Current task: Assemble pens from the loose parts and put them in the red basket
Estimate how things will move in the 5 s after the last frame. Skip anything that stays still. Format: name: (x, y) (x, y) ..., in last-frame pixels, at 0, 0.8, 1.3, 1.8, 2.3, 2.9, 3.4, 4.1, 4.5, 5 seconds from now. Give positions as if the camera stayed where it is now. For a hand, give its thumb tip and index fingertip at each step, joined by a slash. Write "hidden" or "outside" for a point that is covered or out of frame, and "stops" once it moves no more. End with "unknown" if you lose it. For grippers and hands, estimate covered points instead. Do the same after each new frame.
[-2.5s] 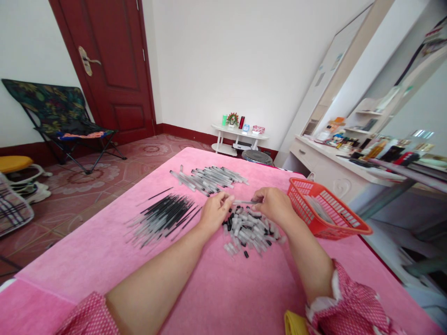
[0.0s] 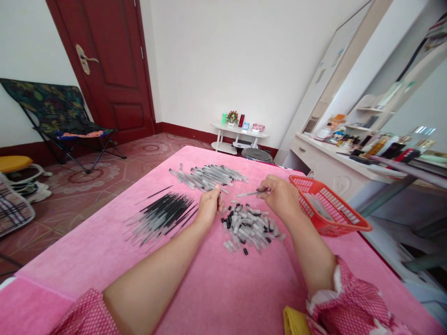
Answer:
translucent grey pen barrel: (253, 194) (252, 195) (269, 185) (263, 188) (313, 180) hidden hidden hidden hidden hidden
thin black ink refill: hidden hidden (235, 186) (238, 189) (240, 187) (241, 188) (257, 191) (159, 192) hidden hidden
left hand: (221, 186)/(221, 204) (239, 199)/(235, 205) (218, 186)/(217, 193) (220, 187)/(218, 197) (220, 187)/(219, 196) (224, 189)/(224, 196) (239, 189)/(250, 189) (153, 195)/(159, 192) (156, 202)/(158, 203) (171, 177)/(175, 176)
right hand: (259, 193)/(260, 191) (259, 194)/(259, 193) (279, 181)/(275, 179) (252, 189)/(251, 186) (309, 180)/(315, 182) (250, 190)/(247, 185) (264, 173)/(263, 182) (248, 180)/(245, 186) stops

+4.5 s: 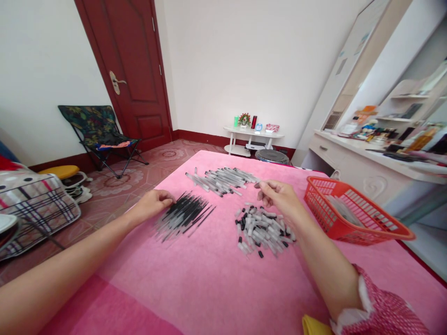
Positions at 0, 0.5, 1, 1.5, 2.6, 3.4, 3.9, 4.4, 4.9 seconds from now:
translucent grey pen barrel: hidden hidden hidden (242, 179) (245, 196) (267, 191) (261, 188) stops
left hand: (174, 203)/(177, 204) (187, 180)/(191, 179) (195, 180)/(198, 183) (237, 193)/(238, 194) (249, 186)/(249, 189) (259, 209)/(257, 197) (248, 193)/(248, 210) (239, 187)/(241, 205) (237, 187)/(242, 204)
right hand: (259, 182)/(256, 188) (259, 182)/(256, 189) (257, 184)/(254, 191) (255, 186)/(252, 183) (245, 198)/(249, 210) (281, 172)/(277, 179) (273, 175)/(271, 179) stops

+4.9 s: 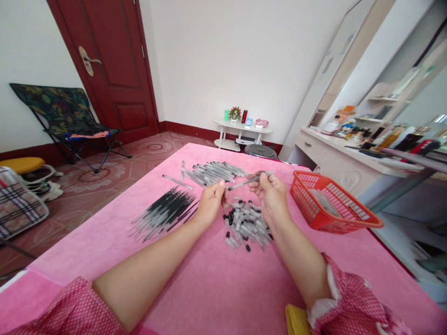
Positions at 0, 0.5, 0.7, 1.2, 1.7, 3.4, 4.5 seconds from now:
translucent grey pen barrel: (248, 181) (248, 182) (248, 182) (250, 181) (263, 178) (335, 180) hidden
left hand: (225, 182)/(230, 198) (231, 187)/(230, 192) (231, 185)/(230, 202) (223, 181)/(224, 201) (218, 186)/(220, 190) (217, 210)/(210, 218) unknown
right hand: (261, 171)/(259, 174) (261, 172)/(259, 175) (259, 173)/(258, 175) (263, 172)/(261, 173) (282, 167)/(279, 170) (344, 159)/(344, 159) (262, 182)/(259, 183)

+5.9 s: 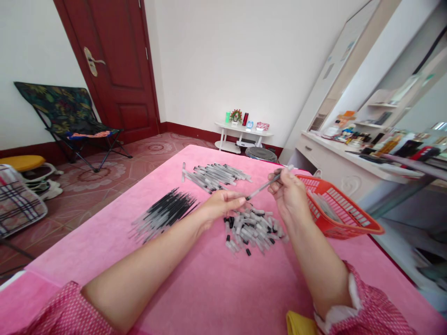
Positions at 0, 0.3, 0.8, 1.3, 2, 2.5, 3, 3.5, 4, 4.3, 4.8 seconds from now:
translucent grey pen barrel: (265, 185) (261, 184) (261, 183) (259, 183) (262, 179) (257, 181) (273, 179) (264, 182) (277, 178) (276, 180) (266, 190)
thin black ink refill: hidden hidden hidden hidden hidden hidden (236, 188) (237, 200) (193, 196) hidden hidden
left hand: (248, 197)/(251, 199) (247, 195)/(244, 201) (240, 190)/(238, 206) (237, 189)/(237, 206) (236, 187)/(238, 203) (238, 190)/(234, 198) (227, 185)/(227, 198) (236, 190)/(239, 201) (198, 197)/(191, 206) (204, 189)/(202, 189) (245, 175)/(250, 175)
right hand: (281, 165)/(275, 172) (280, 167)/(273, 174) (279, 168)/(272, 174) (276, 170)/(269, 174) (260, 176)/(258, 177) (259, 177)/(257, 179) (274, 174)/(273, 176) (264, 175)/(263, 178) (279, 171)/(277, 174) (275, 171)/(274, 175) (258, 182)/(256, 190)

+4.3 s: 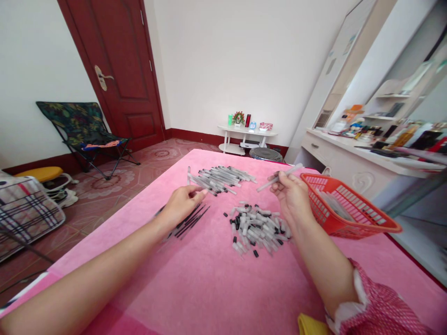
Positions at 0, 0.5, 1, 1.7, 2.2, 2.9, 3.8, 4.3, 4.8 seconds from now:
translucent grey pen barrel: (279, 179) (267, 191) (255, 203) (274, 193) (303, 175) hidden hidden hidden hidden
translucent grey pen barrel: hidden hidden hidden hidden hidden hidden (241, 190) (236, 185) (228, 175)
left hand: (208, 191)/(207, 192) (248, 176)/(254, 175) (244, 179)/(246, 179) (244, 182)/(244, 186) (268, 217)/(271, 215) (228, 181)/(230, 184) (239, 184)/(240, 180) (241, 181)/(240, 184) (240, 176)/(238, 180)
right hand: (279, 170)/(278, 174) (262, 182)/(260, 191) (252, 194)/(250, 206) (264, 182)/(268, 190) (297, 169)/(298, 172) (249, 187)/(246, 186) (245, 198)/(244, 197) (241, 195)/(242, 200) (241, 190)/(243, 198)

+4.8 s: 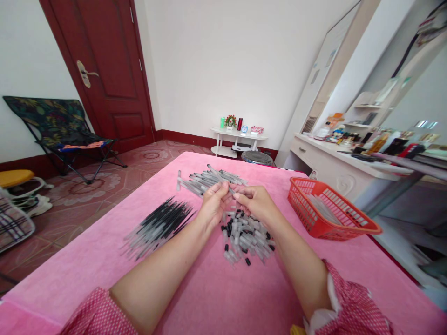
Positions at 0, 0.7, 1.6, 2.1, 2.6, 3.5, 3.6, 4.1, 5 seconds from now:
translucent grey pen barrel: (219, 181) (230, 185) (250, 205) (240, 203) (240, 200) (244, 198) (243, 199) (245, 200) (261, 185)
left hand: (231, 182)/(229, 185) (236, 190)/(234, 192) (241, 193)/(242, 189) (236, 192)/(230, 205) (236, 189)/(230, 209) (242, 194)/(235, 205) (240, 194)/(233, 207) (238, 192)/(237, 205) (151, 212)/(145, 220)
right hand: (233, 196)/(235, 204) (252, 212)/(255, 213) (246, 202)/(242, 209) (243, 206)/(242, 203) (246, 205)/(245, 200) (246, 204)/(246, 199) (246, 204)/(246, 199) (247, 203)/(248, 199) (256, 189)/(258, 186)

